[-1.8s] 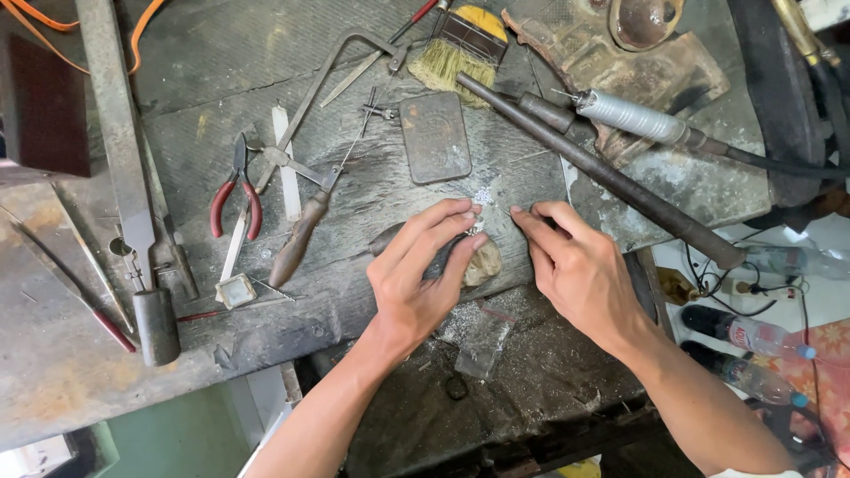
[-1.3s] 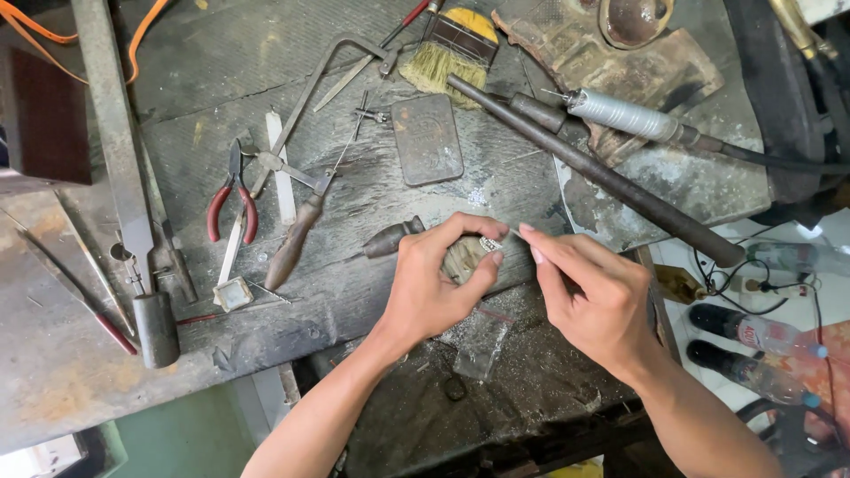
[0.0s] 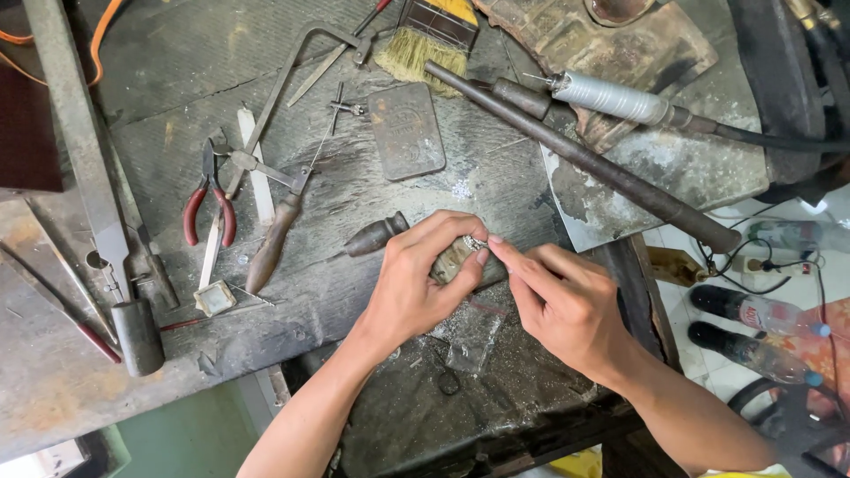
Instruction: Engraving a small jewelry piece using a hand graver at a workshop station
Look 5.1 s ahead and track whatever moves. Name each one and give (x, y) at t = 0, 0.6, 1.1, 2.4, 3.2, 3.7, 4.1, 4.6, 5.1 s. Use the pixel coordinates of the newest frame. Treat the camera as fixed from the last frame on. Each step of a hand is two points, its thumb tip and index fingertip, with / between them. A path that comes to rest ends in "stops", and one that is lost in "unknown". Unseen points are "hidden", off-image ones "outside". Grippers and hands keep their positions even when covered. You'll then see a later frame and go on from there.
right hand: (516, 258)/(489, 243) (516, 258)/(488, 243) (518, 262)/(486, 250) (506, 206)/(489, 196) (491, 197)/(477, 195) (522, 246)/(499, 233) (511, 250)/(486, 237) (511, 247)/(486, 239) (510, 252)/(480, 243)

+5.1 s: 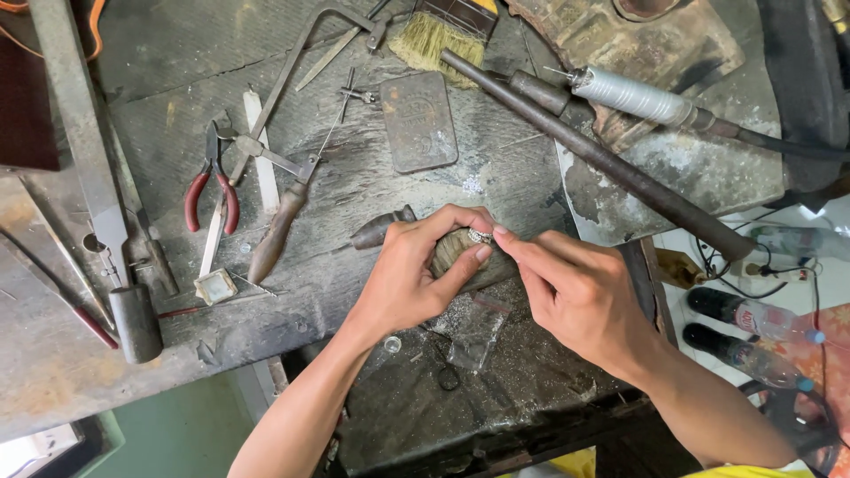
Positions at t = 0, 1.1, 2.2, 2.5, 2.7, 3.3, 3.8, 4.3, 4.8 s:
thin red-handled pick tool: hidden hidden hidden hidden hidden (505, 183) (515, 243) (511, 243) (507, 242)
right hand: (522, 252)/(493, 242) (518, 177)/(486, 148) (532, 205)/(508, 201) (531, 209)/(508, 200) (530, 209)/(507, 198) (528, 203)/(507, 195) (535, 252)/(505, 236) (534, 252)/(497, 238) (530, 252)/(495, 241)

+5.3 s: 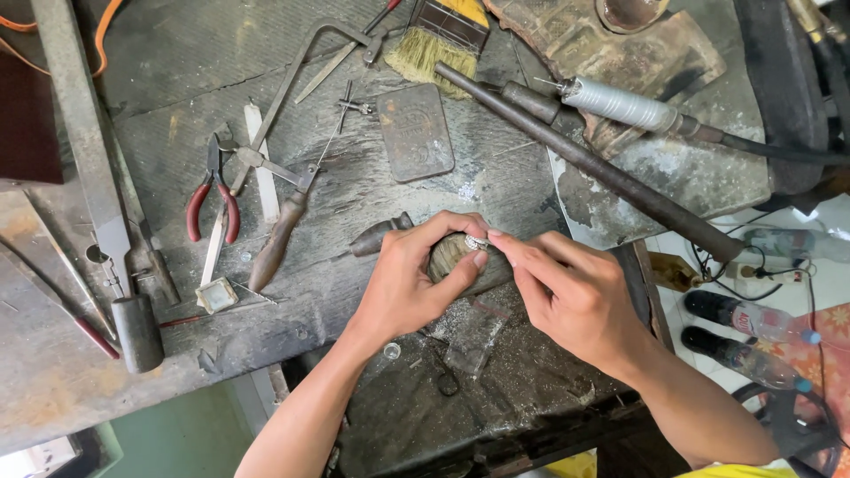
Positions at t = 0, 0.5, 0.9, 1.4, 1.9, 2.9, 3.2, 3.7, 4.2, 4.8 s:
graver with dark wooden handle: (376, 236) (376, 236) (376, 236) (376, 236) (376, 236) (425, 95) hidden hidden hidden hidden
thin red-handled pick tool: (497, 246) (564, 224) (563, 205) stops
jeweler's saw with wooden handle: (278, 170) (278, 170) (278, 170) (278, 170) (278, 170) (278, 170) (278, 170) (262, 164) (206, 211) (198, 229)
flat white stick: (262, 162) (262, 162) (262, 162) (262, 162) (262, 162) (262, 162) (262, 162) (262, 162) (220, 190) (197, 185)
right hand: (516, 252)/(487, 242) (549, 223)/(522, 218) (535, 204)/(518, 198) (538, 94)/(522, 83) (517, 89)/(501, 39) (394, 130)/(400, 85) (446, 187)/(401, 97) (309, 147)/(313, 76) (272, 231)/(201, 125) (235, 210)/(202, 155)

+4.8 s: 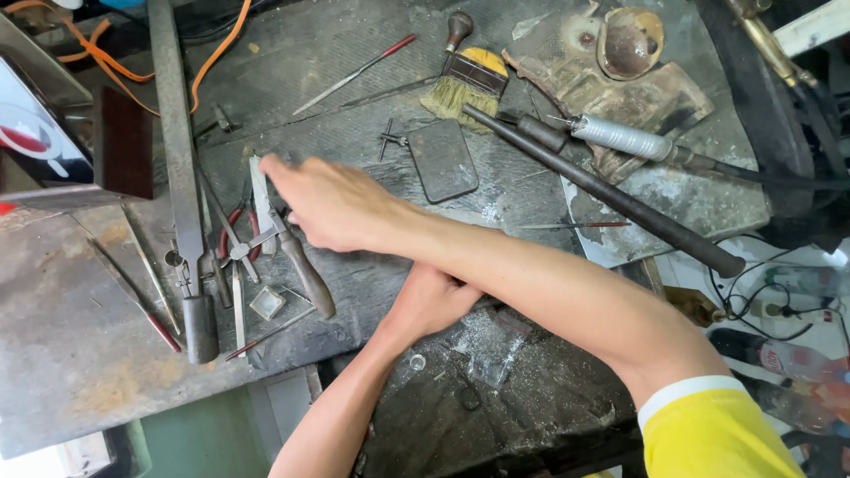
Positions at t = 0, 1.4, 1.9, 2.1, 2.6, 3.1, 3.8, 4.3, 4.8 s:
graver with dark wooden handle: hidden (567, 277) (557, 276) (556, 275) (557, 269) stops
right hand: (298, 222)/(275, 178) (546, 278)/(526, 250) (529, 266)/(512, 254) (531, 262)/(511, 250) (530, 256)/(508, 251) stops

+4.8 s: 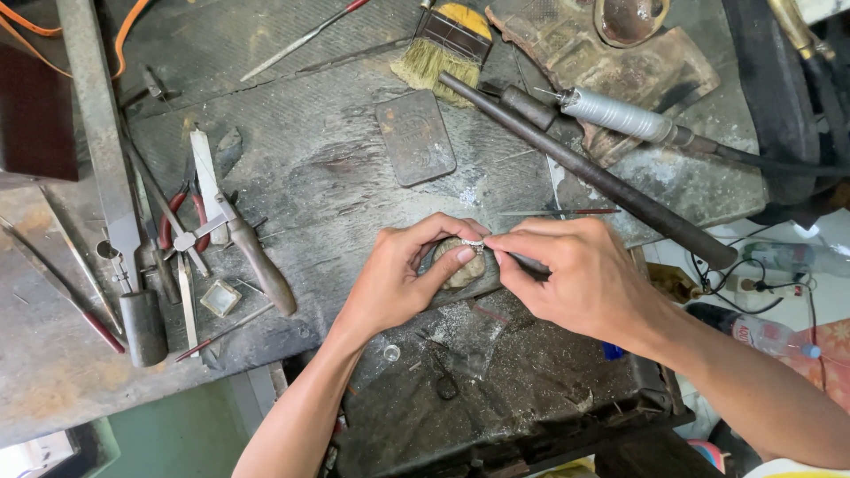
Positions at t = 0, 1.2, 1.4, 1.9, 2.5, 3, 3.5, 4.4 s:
left hand: (470, 252)/(478, 241) (472, 253)/(478, 247) (473, 253)/(480, 245) (472, 253)/(482, 245) (474, 250)/(481, 241) (471, 255)/(477, 247) (474, 251)/(480, 245) (470, 250)/(463, 251)
right hand: (500, 250)/(483, 252) (501, 252)/(499, 262) (500, 247)/(502, 261) (499, 255)/(500, 261) (499, 253)/(506, 266) (498, 254)/(509, 261) (495, 249)/(515, 263) (506, 225)/(457, 210)

